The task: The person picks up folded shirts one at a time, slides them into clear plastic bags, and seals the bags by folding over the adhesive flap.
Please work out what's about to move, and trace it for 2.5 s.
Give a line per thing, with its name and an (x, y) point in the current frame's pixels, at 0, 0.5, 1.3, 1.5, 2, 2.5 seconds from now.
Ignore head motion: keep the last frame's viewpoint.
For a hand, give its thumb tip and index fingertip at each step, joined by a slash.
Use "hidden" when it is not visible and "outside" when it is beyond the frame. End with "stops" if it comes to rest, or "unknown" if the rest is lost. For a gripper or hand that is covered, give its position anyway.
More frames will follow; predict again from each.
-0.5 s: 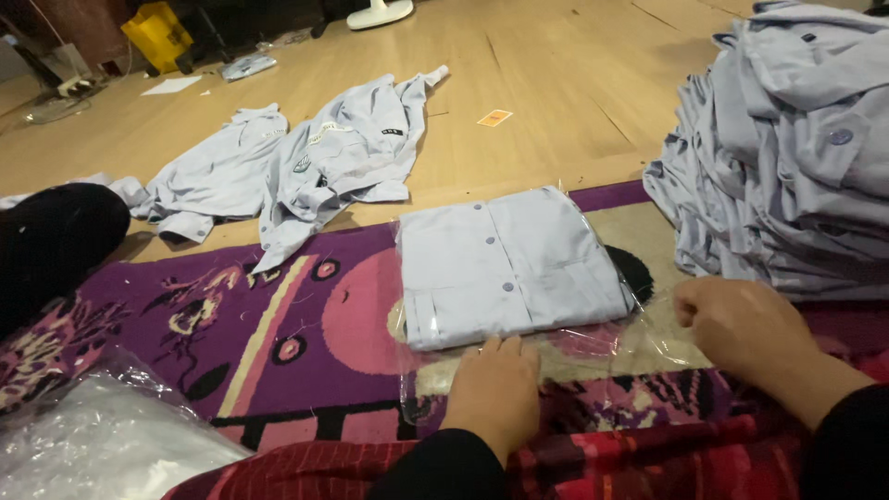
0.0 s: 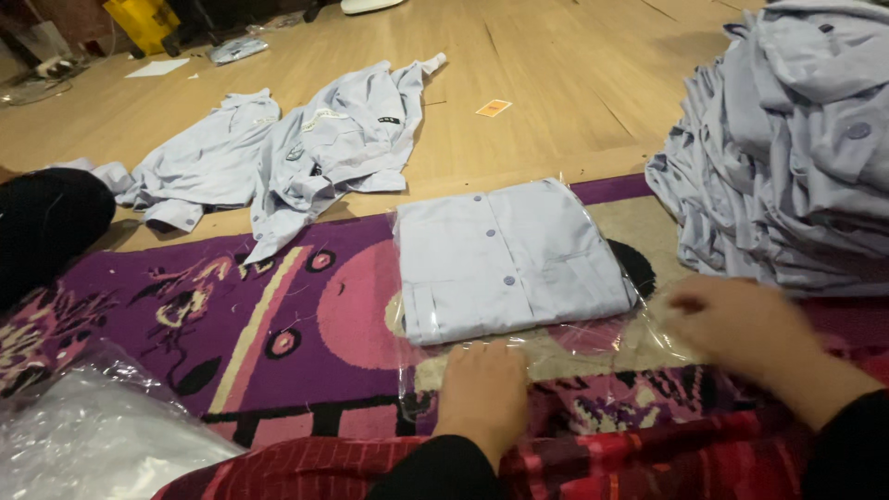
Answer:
left hand: (511, 382)/(520, 373) (498, 388)/(506, 394) (484, 404)/(492, 408) (483, 406)/(490, 413) (479, 397)/(482, 401) (426, 365)/(410, 393)
right hand: (672, 323)/(673, 309) (628, 362)/(633, 352) (631, 404)/(628, 404) (643, 407)/(635, 408) (710, 354)/(724, 366) (677, 373)/(691, 384)

